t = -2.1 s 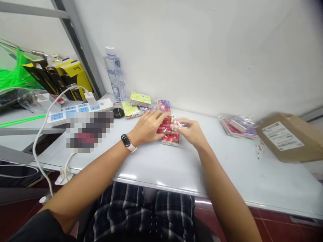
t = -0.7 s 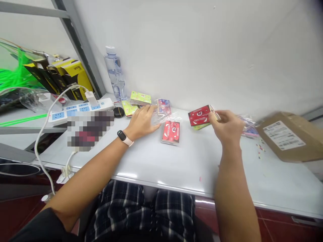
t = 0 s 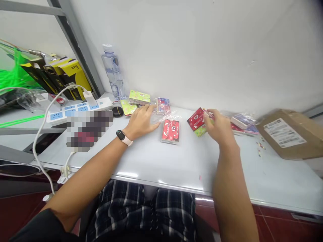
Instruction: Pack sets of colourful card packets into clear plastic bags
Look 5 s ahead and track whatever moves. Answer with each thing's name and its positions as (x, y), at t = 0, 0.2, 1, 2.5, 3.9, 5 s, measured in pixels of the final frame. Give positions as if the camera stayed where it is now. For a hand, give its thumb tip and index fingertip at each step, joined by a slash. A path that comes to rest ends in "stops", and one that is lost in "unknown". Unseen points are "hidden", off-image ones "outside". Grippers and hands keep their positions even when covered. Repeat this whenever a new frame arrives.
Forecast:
clear plastic bag: (159, 117) (159, 117) (159, 116) (165, 123) (165, 116) (164, 119)
stack of assorted card packets: (198, 122) (199, 123) (198, 122) (205, 134) stops
red card packet: (197, 119) (197, 119) (196, 119) (202, 131) stops
lime green card packet: (201, 130) (201, 131) (199, 132) hidden (208, 137) (208, 137)
left hand: (160, 122)/(157, 108) (159, 122)/(157, 108) (161, 122)/(157, 108) (166, 131)/(167, 115) (160, 119)/(155, 88) (172, 130)/(169, 104)
right hand: (204, 116)/(204, 112) (201, 118)/(204, 112) (198, 116)/(202, 109) (179, 119)/(176, 119) (186, 116)/(189, 114) (177, 117)/(173, 118)

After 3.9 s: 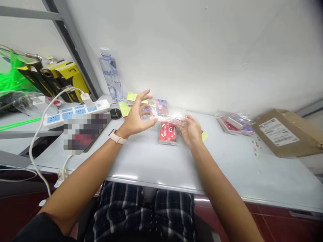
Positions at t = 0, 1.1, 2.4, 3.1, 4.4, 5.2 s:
clear plastic bag: (163, 118) (162, 121) (156, 115) (148, 109) (158, 109) (163, 127)
left hand: (158, 121)/(152, 90) (169, 131)/(166, 106) (168, 128)/(165, 103) (163, 121)/(157, 95) (150, 106)/(142, 86) (166, 143)/(168, 116)
right hand: (183, 117)/(186, 115) (174, 118)/(170, 120) (172, 119)/(167, 121) unknown

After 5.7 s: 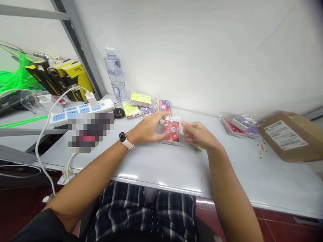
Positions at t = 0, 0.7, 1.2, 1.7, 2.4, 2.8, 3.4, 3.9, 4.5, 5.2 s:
clear plastic bag: (166, 126) (166, 126) (165, 126) (165, 126) (165, 126) (162, 114) (164, 120) (163, 120) (161, 118) (160, 118)
red card packet: (190, 136) (190, 136) (190, 136) (190, 136) (190, 136) (190, 136) (196, 134) (202, 128) (179, 111) (174, 117)
left hand: (167, 134)/(172, 115) (166, 132)/(171, 115) (165, 134)/(171, 116) (166, 134)/(172, 116) (166, 134)/(171, 115) (167, 126)/(167, 106) (166, 130)/(169, 111) (165, 130)/(168, 112) (166, 128)/(165, 106) (164, 128)/(162, 109)
right hand: (178, 121)/(195, 132) (192, 110)/(202, 128) (204, 86)/(203, 111) (190, 83)/(191, 107) (192, 82)/(191, 107) (199, 105)/(200, 112) (195, 133)/(198, 130) (205, 120)/(208, 120) (188, 109)/(195, 106) (182, 115)/(188, 112)

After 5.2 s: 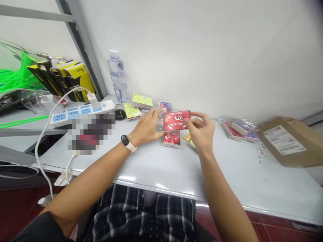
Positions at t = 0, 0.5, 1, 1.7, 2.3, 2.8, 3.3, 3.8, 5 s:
red card packet: (177, 121) (162, 122) stops
lime green card packet: (192, 143) (192, 143) (199, 143) (202, 141) (209, 122) (180, 123) (176, 125) (168, 123) (167, 124)
purple card packet: hidden hidden hidden hidden (202, 142) (202, 142) (202, 142) (202, 142) (199, 115)
left hand: (166, 131)/(164, 112) (164, 130)/(162, 118) stops
right hand: (184, 118)/(189, 115) (190, 119)/(186, 120) (201, 137)/(206, 137) (201, 137)/(208, 134) (217, 116)/(223, 119) (187, 118)/(193, 120) (180, 120)/(185, 120) (192, 122)/(189, 121) (214, 113)/(218, 112)

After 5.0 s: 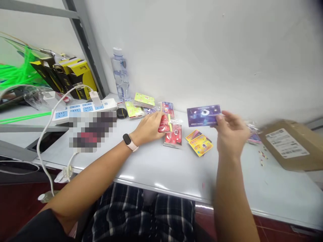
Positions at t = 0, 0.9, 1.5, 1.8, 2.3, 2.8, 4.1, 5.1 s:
purple card packet: (204, 116) (171, 125) (169, 124) (169, 124) (168, 123) (168, 123) hidden hidden
yellow card packet: (201, 145) (201, 145) (201, 145) (206, 141) (197, 150) (209, 128) (172, 126) (167, 123)
right hand: (218, 114)/(221, 113) (174, 125)/(171, 125) (201, 143)/(206, 139) (208, 137)/(213, 136) (202, 140)/(209, 141) (217, 121)/(221, 125) (174, 123)/(172, 125) (204, 137)/(211, 135)

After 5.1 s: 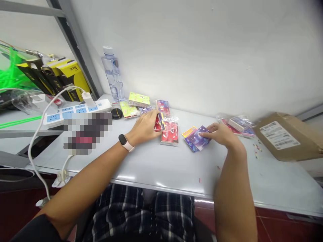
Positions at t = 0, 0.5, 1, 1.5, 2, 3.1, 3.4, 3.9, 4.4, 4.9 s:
clear plastic bag: (158, 122) (158, 122) (157, 122) (158, 123) (158, 123) (157, 122) (157, 121) (159, 124) (160, 125) (162, 128)
red card packet: (157, 124) (157, 123) (158, 124) (158, 124) (158, 125) (157, 124) (157, 123) (159, 125) (159, 126) (161, 132)
purple card packet: (199, 137) (188, 113) (172, 120) (161, 123) (161, 123) hidden hidden hidden hidden hidden
blue and red card packet: (192, 145) (192, 145) (192, 145) (192, 145) (196, 141) (183, 116) (175, 120) (169, 123) (165, 125) (164, 126)
left hand: (162, 130)/(162, 115) (162, 130)/(161, 115) (162, 130)/(162, 115) (162, 130)/(162, 115) (161, 130)/(162, 115) (161, 130)/(162, 114) (161, 128)/(160, 113) (162, 131)/(164, 116) (163, 130)/(165, 118) (164, 134)/(172, 114)
right hand: (199, 134)/(207, 131) (197, 111)/(203, 112) (179, 117)/(185, 115) (187, 115)/(184, 118) (197, 138)/(205, 137) (194, 113)/(200, 117) (184, 117)/(190, 119) (175, 119)/(180, 117) (167, 123)/(163, 123) (161, 127)/(162, 131)

